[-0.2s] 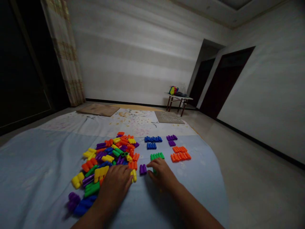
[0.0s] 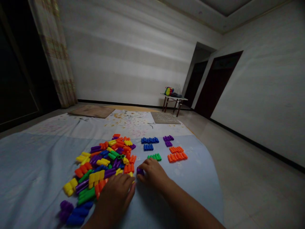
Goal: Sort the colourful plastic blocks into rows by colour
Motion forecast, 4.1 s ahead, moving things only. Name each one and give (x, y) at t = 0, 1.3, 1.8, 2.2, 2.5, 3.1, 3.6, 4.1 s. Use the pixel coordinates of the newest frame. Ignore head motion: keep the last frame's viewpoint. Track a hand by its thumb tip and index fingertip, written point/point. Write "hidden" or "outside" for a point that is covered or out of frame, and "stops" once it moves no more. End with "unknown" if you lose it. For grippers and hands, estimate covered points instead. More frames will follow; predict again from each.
purple two-tube block: (140, 170) (162, 144) (164, 143) (165, 143) stops
orange three-tube block: (129, 169) (129, 169) (129, 169) (129, 169) (129, 169) (130, 170) (134, 170) (167, 149)
right hand: (139, 177)/(138, 171) (163, 147)/(161, 146) (166, 149)/(162, 147) (167, 146)/(163, 146) (153, 153)/(150, 151) (135, 172)/(131, 170) (138, 173)/(135, 166) (169, 151)/(166, 147)

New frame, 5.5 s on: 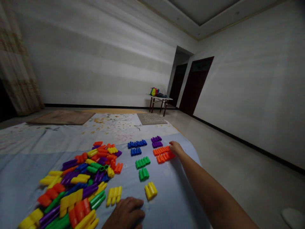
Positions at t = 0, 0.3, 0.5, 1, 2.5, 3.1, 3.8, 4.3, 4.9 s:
yellow three-tube block: (114, 195) (114, 195) (114, 195) (114, 195) (114, 195) (114, 195) (119, 190) (156, 173) (158, 180)
right hand: (171, 146)/(169, 143) (171, 148)/(169, 146) (169, 148)/(168, 145) (134, 180)/(130, 175) (162, 162)/(165, 157) (121, 193)/(116, 187) (123, 200)/(112, 192) (154, 179)/(155, 166) (163, 190)/(155, 175)

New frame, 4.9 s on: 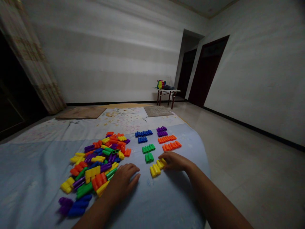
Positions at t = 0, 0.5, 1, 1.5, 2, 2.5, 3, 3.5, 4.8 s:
yellow three-tube block: (162, 163) (162, 165) (156, 176) (155, 183) stops
yellow two-tube block: (155, 170) (154, 170) (153, 169) (153, 169) (153, 169) (153, 169) (153, 169) (153, 169) (148, 171)
left hand: (139, 175)/(141, 173) (152, 176)/(151, 169) (137, 164)/(136, 159) (137, 155)/(137, 152) (143, 150)/(144, 146) (140, 155)/(140, 150) (143, 155)/(143, 152) (149, 173)/(148, 170) (98, 153)/(99, 152)
right hand: (165, 170)/(158, 159) (164, 172)/(159, 162) (159, 185)/(154, 172) (157, 155)/(154, 150) (155, 149)/(150, 148) (157, 152)/(153, 150) (153, 155)/(147, 153) (158, 174)/(155, 165) (161, 192)/(156, 179)

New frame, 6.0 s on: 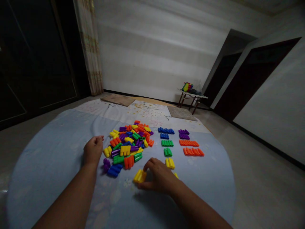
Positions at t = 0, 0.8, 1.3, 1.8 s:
yellow three-tube block: (140, 177) (160, 163) (166, 163) (168, 162)
right hand: (140, 190)/(144, 172) (159, 172)/(154, 158) (166, 168)/(161, 161) (138, 164)/(133, 157)

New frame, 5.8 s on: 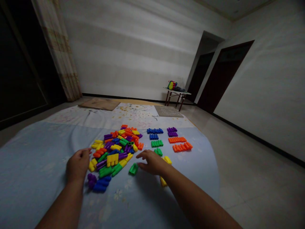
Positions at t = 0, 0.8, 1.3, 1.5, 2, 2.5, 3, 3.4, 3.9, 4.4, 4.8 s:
green two-tube block: (133, 169) (160, 145) (166, 141) (164, 143) stops
green two-tube block: hidden hidden hidden hidden hidden hidden (139, 159) (142, 154) (148, 145) stops
orange two-tube block: (141, 146) (141, 146) (141, 146) (141, 146) (141, 146) (141, 146) (141, 146) (141, 146) (141, 146) (140, 146) (141, 162)
right hand: (139, 166)/(137, 158) (161, 151)/(156, 141) (169, 144)/(163, 138) (167, 145)/(160, 141) (161, 142)/(155, 136) (134, 146)/(132, 144) (144, 165)/(140, 160) (144, 160)/(139, 152) (148, 149)/(145, 142) (140, 151)/(139, 144) (141, 167)/(138, 158)

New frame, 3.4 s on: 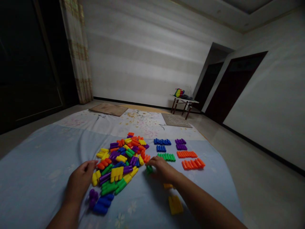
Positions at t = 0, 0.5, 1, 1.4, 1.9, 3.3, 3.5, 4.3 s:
green two-tube block: (149, 169) (155, 158) stops
orange two-tube block: (147, 158) (147, 158) (147, 158) (147, 178) (148, 179) (181, 152) (192, 148) (194, 152)
right hand: (151, 175)/(146, 166) (155, 162)/(152, 153) (146, 164)/(146, 155) (148, 184)/(145, 172) (153, 165)/(150, 162) (184, 156)/(179, 147) (194, 152)/(188, 144) (197, 154)/(190, 149)

